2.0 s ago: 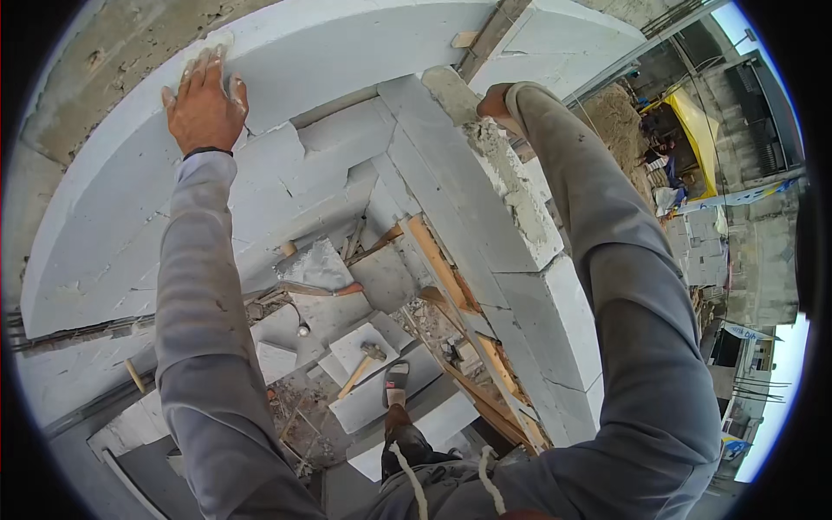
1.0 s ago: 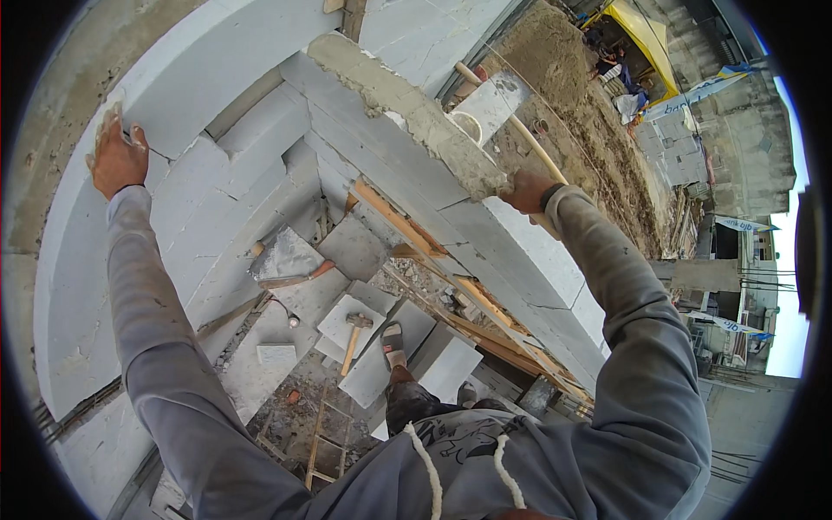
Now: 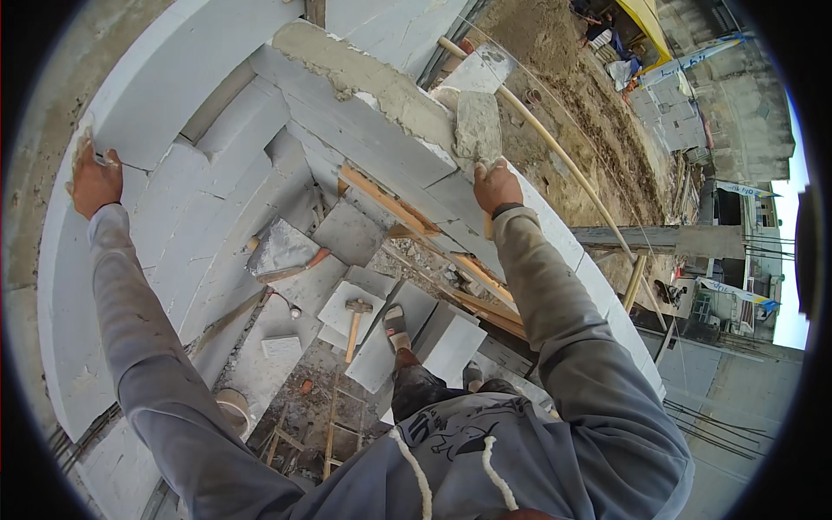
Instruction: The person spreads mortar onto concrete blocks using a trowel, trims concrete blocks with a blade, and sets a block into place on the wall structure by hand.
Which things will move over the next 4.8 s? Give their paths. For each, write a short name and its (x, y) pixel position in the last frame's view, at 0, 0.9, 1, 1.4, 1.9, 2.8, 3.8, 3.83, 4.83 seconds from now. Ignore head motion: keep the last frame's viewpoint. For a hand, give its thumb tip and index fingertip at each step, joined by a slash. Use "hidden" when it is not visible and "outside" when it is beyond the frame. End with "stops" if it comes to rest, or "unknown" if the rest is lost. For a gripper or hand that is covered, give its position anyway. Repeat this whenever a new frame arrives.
trowel with wooden handle: (480, 149) (419, 205) (414, 248) (319, 164) (347, 135) (411, 96) (500, 199) (506, 204) (475, 109)
right hand: (478, 167)/(491, 172) (398, 236)/(410, 237) (403, 283)/(413, 274) (335, 189)/(345, 174) (358, 153)/(361, 159) (424, 103)/(444, 101) (518, 217)/(525, 209) (524, 224)/(532, 217) (489, 153)/(489, 137)

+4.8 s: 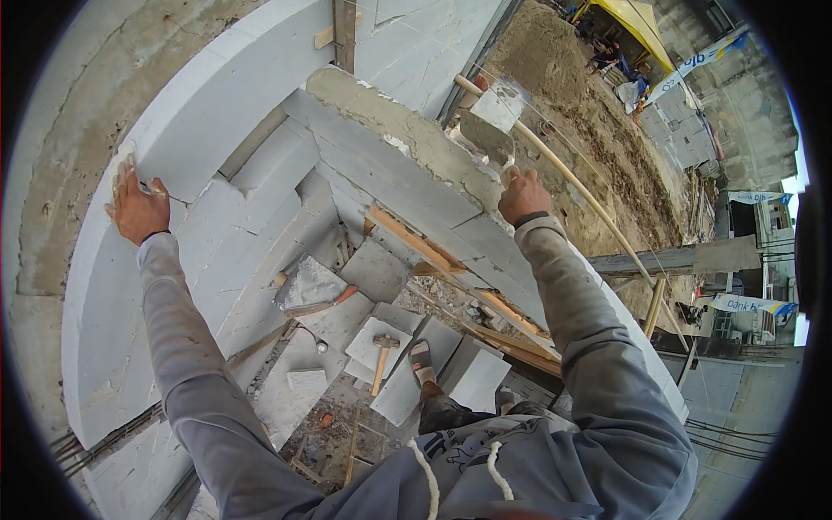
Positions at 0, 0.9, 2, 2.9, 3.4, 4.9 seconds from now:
trowel with wooden handle: (497, 153) (400, 109) (583, 460) (521, 441) (502, 428) (609, 394)
right hand: (511, 194)/(510, 179) (408, 147)/(417, 127) (570, 482)/(576, 479) (515, 446)/(512, 446) (496, 427)/(495, 431) (602, 423)/(599, 408)

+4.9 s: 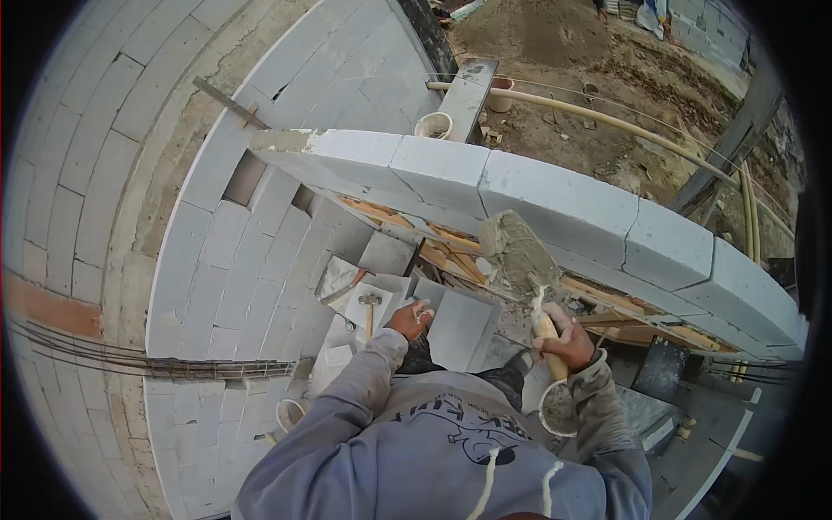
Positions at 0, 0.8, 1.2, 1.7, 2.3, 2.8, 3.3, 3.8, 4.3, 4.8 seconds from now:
trowel with wooden handle: (534, 283) (342, 149) (358, 171) (341, 154) (336, 194) (323, 162) (295, 178) (297, 190) (251, 159) (235, 126)
left hand: (431, 314)/(426, 304) (320, 292)/(323, 293) (312, 300)/(314, 303) (311, 298)/(315, 301) (315, 331)/(317, 334) (303, 314)/(307, 316) (292, 314)/(296, 317) (287, 310)/(292, 313) (196, 252)/(196, 254) (183, 198)/(181, 200)
right hand: (537, 343)/(531, 315) (354, 171)/(355, 162) (368, 193)/(374, 182) (336, 188)/(352, 168) (341, 219)/(348, 202) (318, 170)/(323, 177) (287, 188)/(298, 194) (292, 200)/(303, 202) (251, 167)/(259, 167) (240, 113)/(242, 106)

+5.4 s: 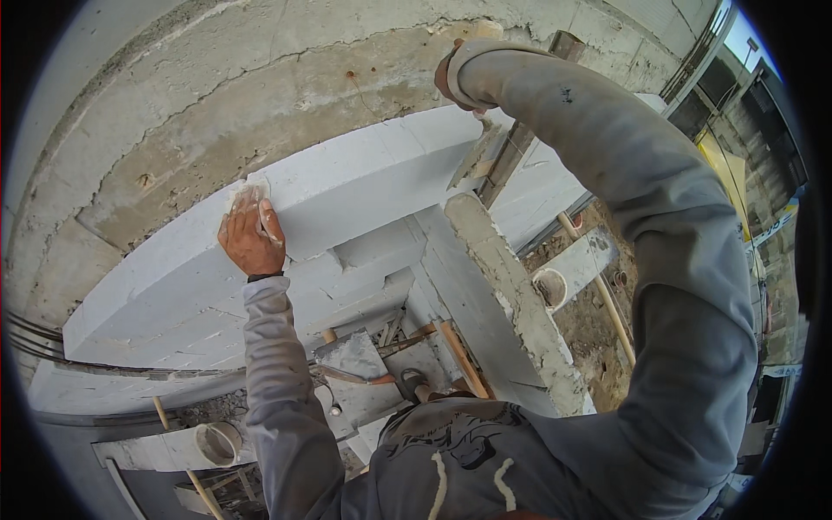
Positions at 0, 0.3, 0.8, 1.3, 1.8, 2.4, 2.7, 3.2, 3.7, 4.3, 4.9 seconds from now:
trowel with wooden handle: (481, 140) (480, 115) (478, 191) (430, 196) (428, 235) (409, 248) (425, 223) (400, 198) (414, 195) (414, 195) (395, 201)
right hand: (489, 101)/(486, 95) (475, 71)/(475, 62) (508, 214)/(520, 200) (413, 214)/(417, 217) (419, 257)/(418, 257) (415, 274)/(416, 273) (410, 239)/(412, 238) (379, 217)/(393, 217) (391, 206)/(399, 212) (393, 220)/(406, 217) (373, 216)/(375, 220)

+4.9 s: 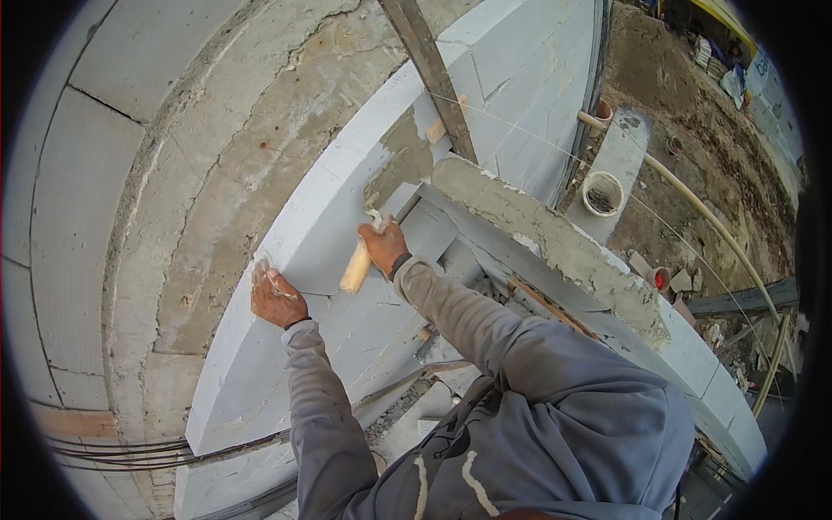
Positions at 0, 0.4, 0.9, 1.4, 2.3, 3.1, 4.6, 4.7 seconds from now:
trowel with wooden handle: (376, 208) (404, 213) (373, 174) (531, 345) (420, 367) (638, 518) hidden hidden
right hand: (363, 232)/(372, 232) (389, 235)/(393, 232) (357, 196)/(367, 195) (542, 367)/(541, 349) (466, 417)/(460, 389) outside (688, 463)/(689, 460) (691, 463)/(693, 459)

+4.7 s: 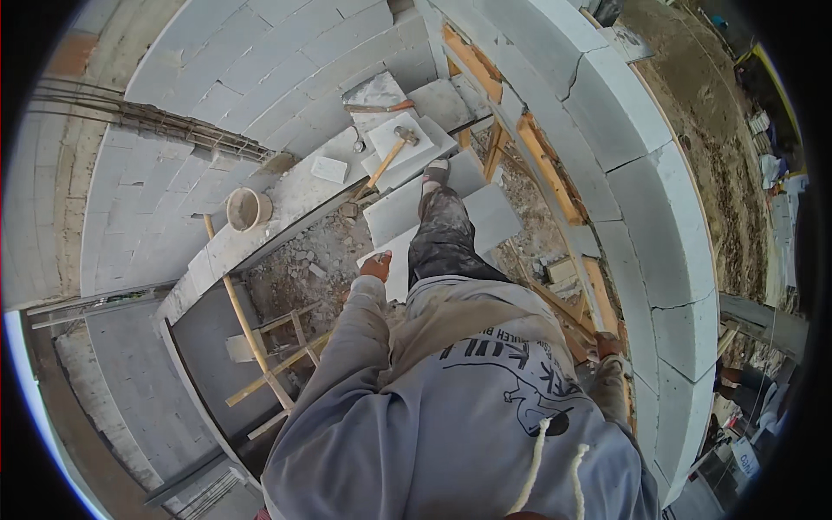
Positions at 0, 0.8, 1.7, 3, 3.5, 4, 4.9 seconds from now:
long blade with reddish handle: (381, 108) (381, 108) (381, 108) (381, 108) (371, 109) (325, 201) (383, 248)
white concrete block: (478, 224) (478, 224) (478, 224) (478, 224) (478, 224) (439, 258) (428, 256)
left hand: (391, 250)/(381, 258) (392, 270)/(388, 282) (296, 211)/(299, 221) (385, 209)/(401, 216) (448, 197)/(465, 202) (487, 220)/(506, 220) (462, 292)/(463, 283)
right hand: (596, 333)/(599, 334) (593, 293)/(595, 295) (506, 79)/(518, 81) (395, 99)/(400, 94) (396, 106)/(396, 101) (338, 187)/(346, 190) (382, 243)/(394, 247)

